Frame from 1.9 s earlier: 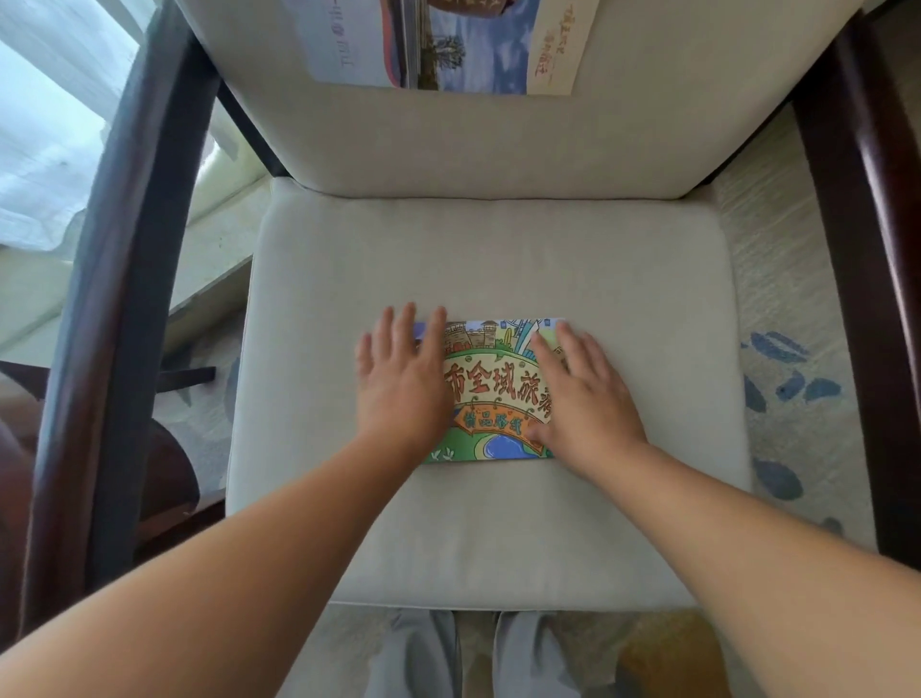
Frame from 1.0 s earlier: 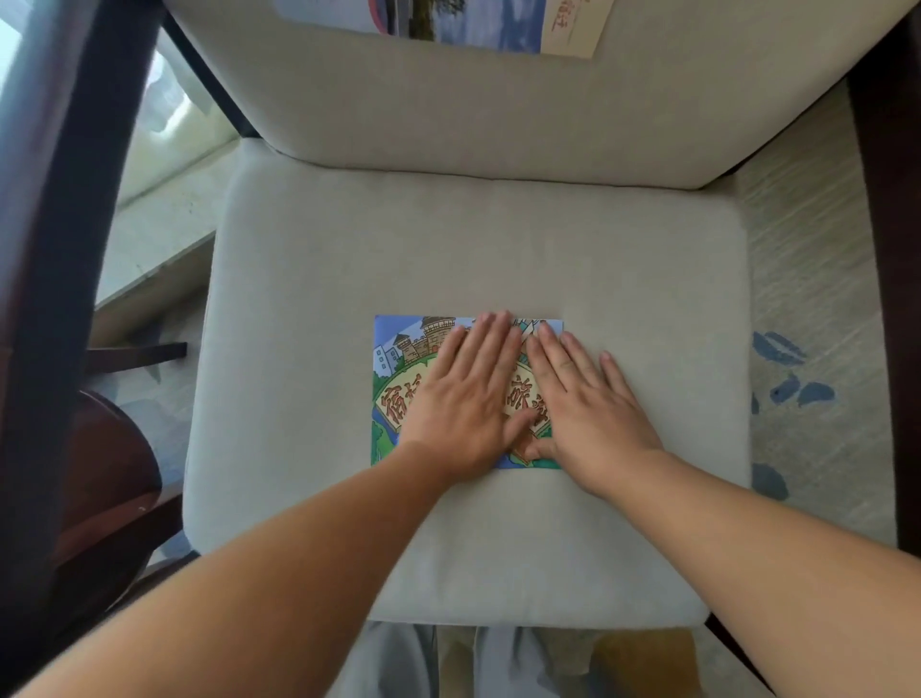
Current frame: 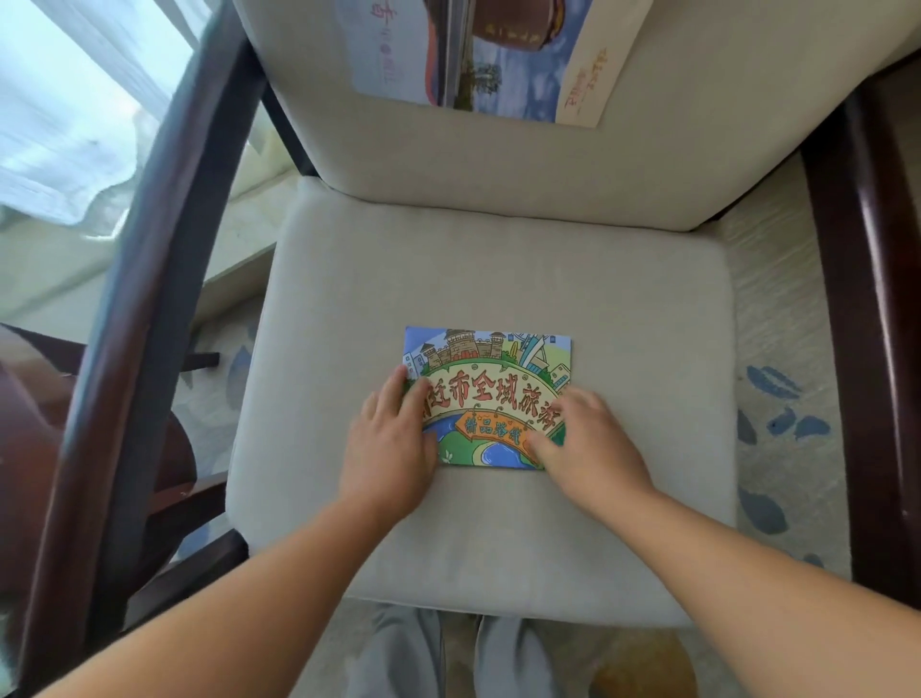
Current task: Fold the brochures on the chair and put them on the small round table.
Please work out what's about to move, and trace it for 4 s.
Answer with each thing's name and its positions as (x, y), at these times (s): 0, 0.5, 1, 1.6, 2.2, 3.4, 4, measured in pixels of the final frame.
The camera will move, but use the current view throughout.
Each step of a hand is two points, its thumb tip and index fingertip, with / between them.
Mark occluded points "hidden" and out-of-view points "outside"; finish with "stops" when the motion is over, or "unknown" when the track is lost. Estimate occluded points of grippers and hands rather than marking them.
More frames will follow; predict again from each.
green cartoon map brochure: (486, 399) (473, 393) outside outside outside outside hidden
left hand: (433, 423)/(418, 368) (397, 397)/(407, 375) outside outside outside outside outside
right hand: (526, 427)/(554, 394) (537, 370)/(541, 367) outside outside outside outside outside

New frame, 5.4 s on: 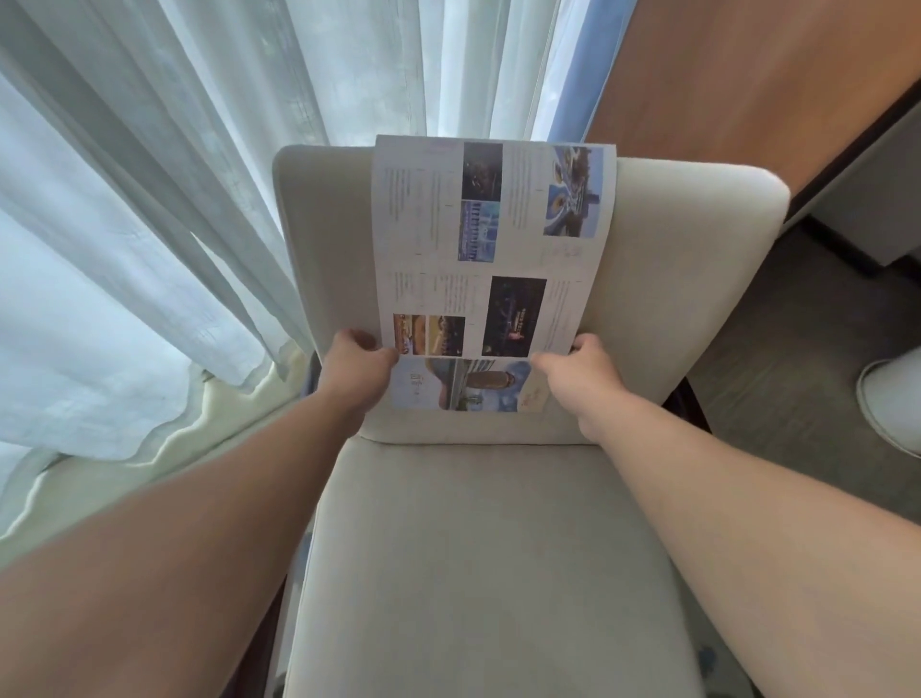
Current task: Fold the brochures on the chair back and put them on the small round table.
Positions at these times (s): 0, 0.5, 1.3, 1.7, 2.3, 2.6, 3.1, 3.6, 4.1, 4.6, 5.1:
brochure with brown wine jar cover: (486, 281) (488, 341) outside hidden hidden hidden hidden hidden hidden hidden outside
left hand: (391, 346)/(374, 339) (401, 426)/(404, 416) (401, 564)/(449, 522) unknown
right hand: (533, 352)/(556, 342) (570, 393)/(564, 399) (772, 615)/(762, 376) unknown

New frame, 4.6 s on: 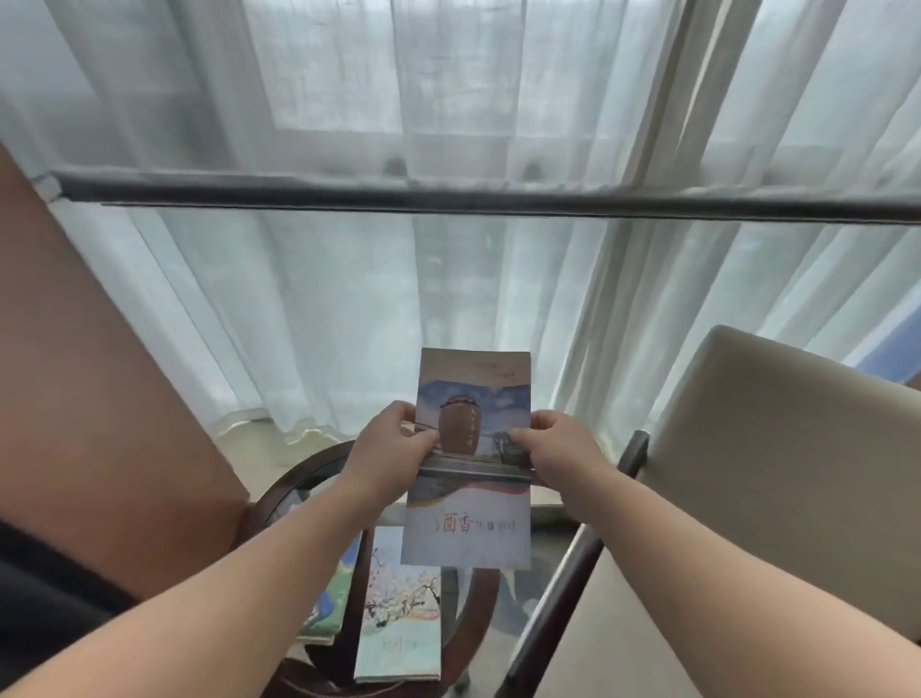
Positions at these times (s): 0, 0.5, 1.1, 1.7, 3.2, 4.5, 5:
brochure with brown wine jar cover: (471, 459) (401, 534) (402, 592) (401, 596) (400, 594) (387, 564) (306, 560)
left hand: (437, 431)/(434, 426) (376, 507)/(374, 493) (385, 585)/(366, 561) (389, 595)/(361, 557) (420, 632)/(406, 588) (369, 550)/(369, 538) (279, 544)/(277, 542)
right hand: (509, 431)/(506, 435) (439, 502)/(443, 496) (424, 574)/(432, 561) (422, 582)/(429, 560) (425, 590)/(423, 527) (406, 551)/(414, 550) (334, 550)/(348, 541)

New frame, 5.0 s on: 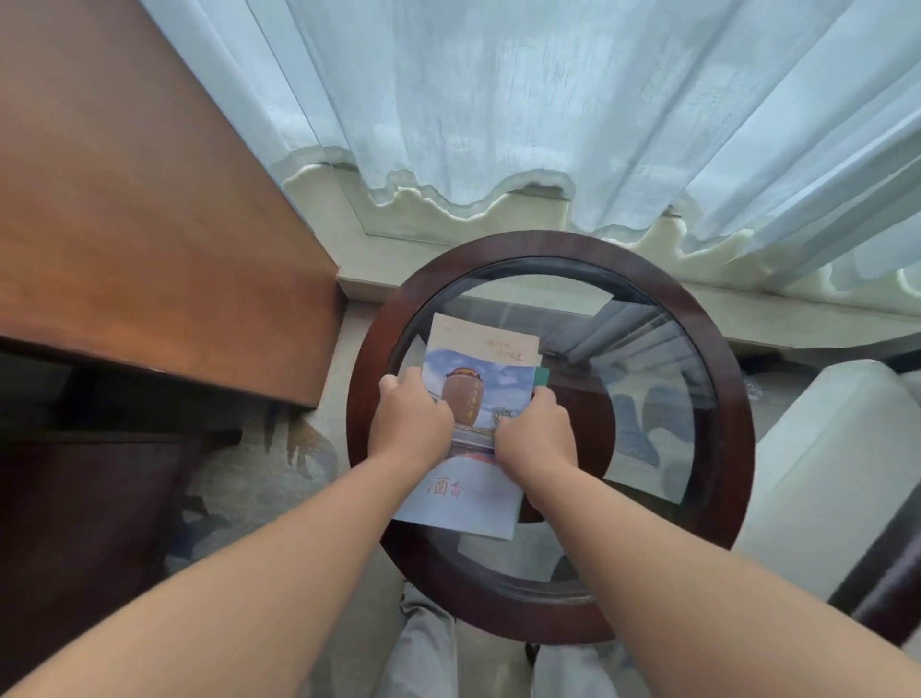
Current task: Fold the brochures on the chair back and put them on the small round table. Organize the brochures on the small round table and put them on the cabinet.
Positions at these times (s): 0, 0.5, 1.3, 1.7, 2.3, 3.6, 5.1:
green cartoon map brochure: (541, 379) (541, 379) (538, 375) (405, 304) hidden outside hidden
brochure with brown wine jar cover: (469, 425) (467, 426) (470, 435) (343, 429) hidden outside outside
left hand: (428, 397)/(421, 389) (438, 405)/(412, 379) (448, 407)/(440, 394) (299, 406)/(290, 388) unknown
right hand: (511, 417)/(525, 402) (496, 417)/(528, 403) (499, 419)/(519, 407) (369, 376)/(390, 366) unknown

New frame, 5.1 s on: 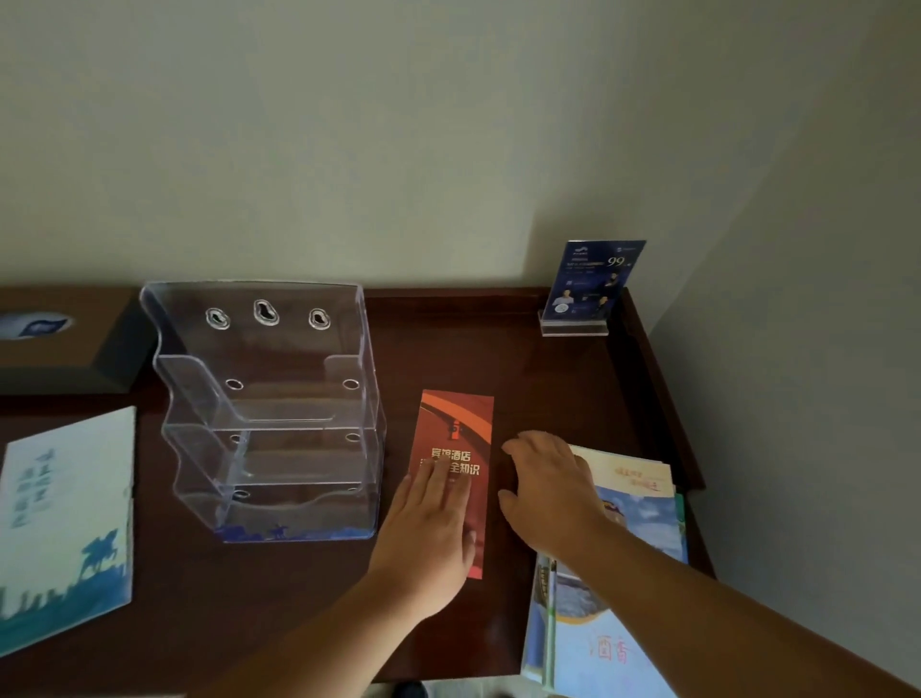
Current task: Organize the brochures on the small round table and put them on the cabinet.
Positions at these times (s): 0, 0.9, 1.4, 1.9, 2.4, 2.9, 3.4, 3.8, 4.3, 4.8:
left hand: (473, 521)/(464, 460) (488, 517)/(461, 451) (504, 602)/(477, 524) (463, 540)/(438, 487) (456, 567)/(444, 510) (144, 656)/(164, 593) outside outside outside outside
right hand: (494, 478)/(499, 435) (487, 515)/(493, 406) (489, 514)/(492, 405) (487, 518)/(491, 406) (481, 499)/(491, 404) (264, 584)/(292, 590) outside (42, 512)/(67, 505) (15, 506)/(35, 492) outside

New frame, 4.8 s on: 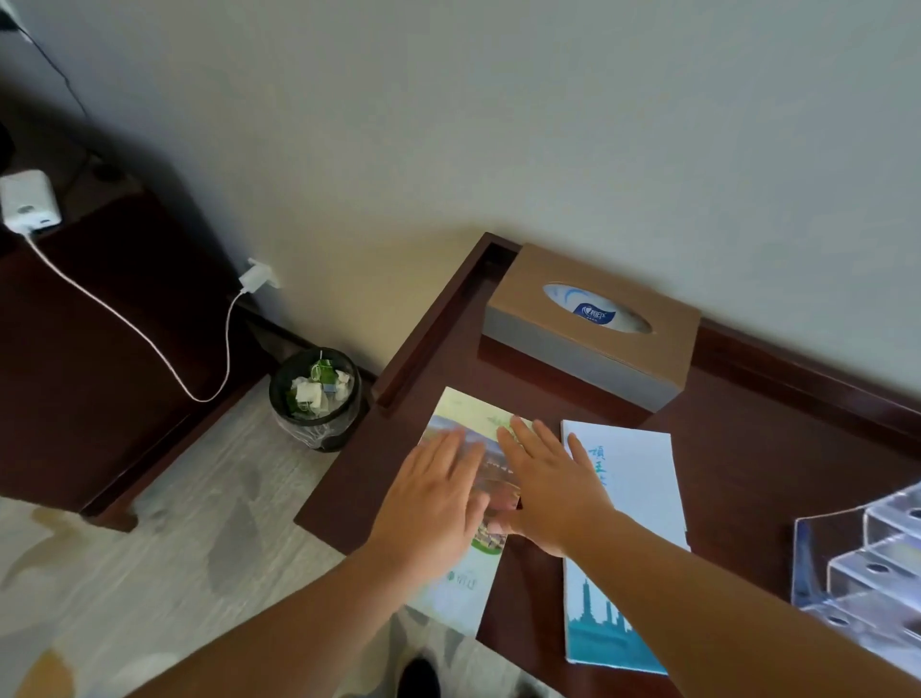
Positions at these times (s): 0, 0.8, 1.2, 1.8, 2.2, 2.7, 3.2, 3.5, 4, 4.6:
green landscape brochure: (453, 504) (466, 476) (461, 466) (461, 466) (461, 466) (461, 466) (461, 466) (463, 464) (475, 472) (479, 458)
white and teal skyline brochure: (626, 540) (626, 540) (626, 540) (626, 540) (626, 540) (626, 540) (626, 540) (588, 566) (585, 551) (601, 546)
left hand: (487, 489)/(482, 446) (489, 493)/(470, 424) (505, 527)/(477, 446) (534, 508)/(521, 465) (628, 539)/(614, 471) (628, 677)/(604, 558) (481, 467)/(465, 432) (479, 468)/(428, 413) (477, 467)/(427, 424) (441, 421)/(441, 383)
right hand: (482, 506)/(497, 419) (489, 500)/(508, 396) (497, 496)/(509, 393) (602, 563)/(638, 455) (616, 565)/(636, 462) (620, 572)/(639, 463) (618, 536)/(664, 517) (598, 539)/(661, 528) (612, 527)/(631, 527) (649, 527)/(640, 524)

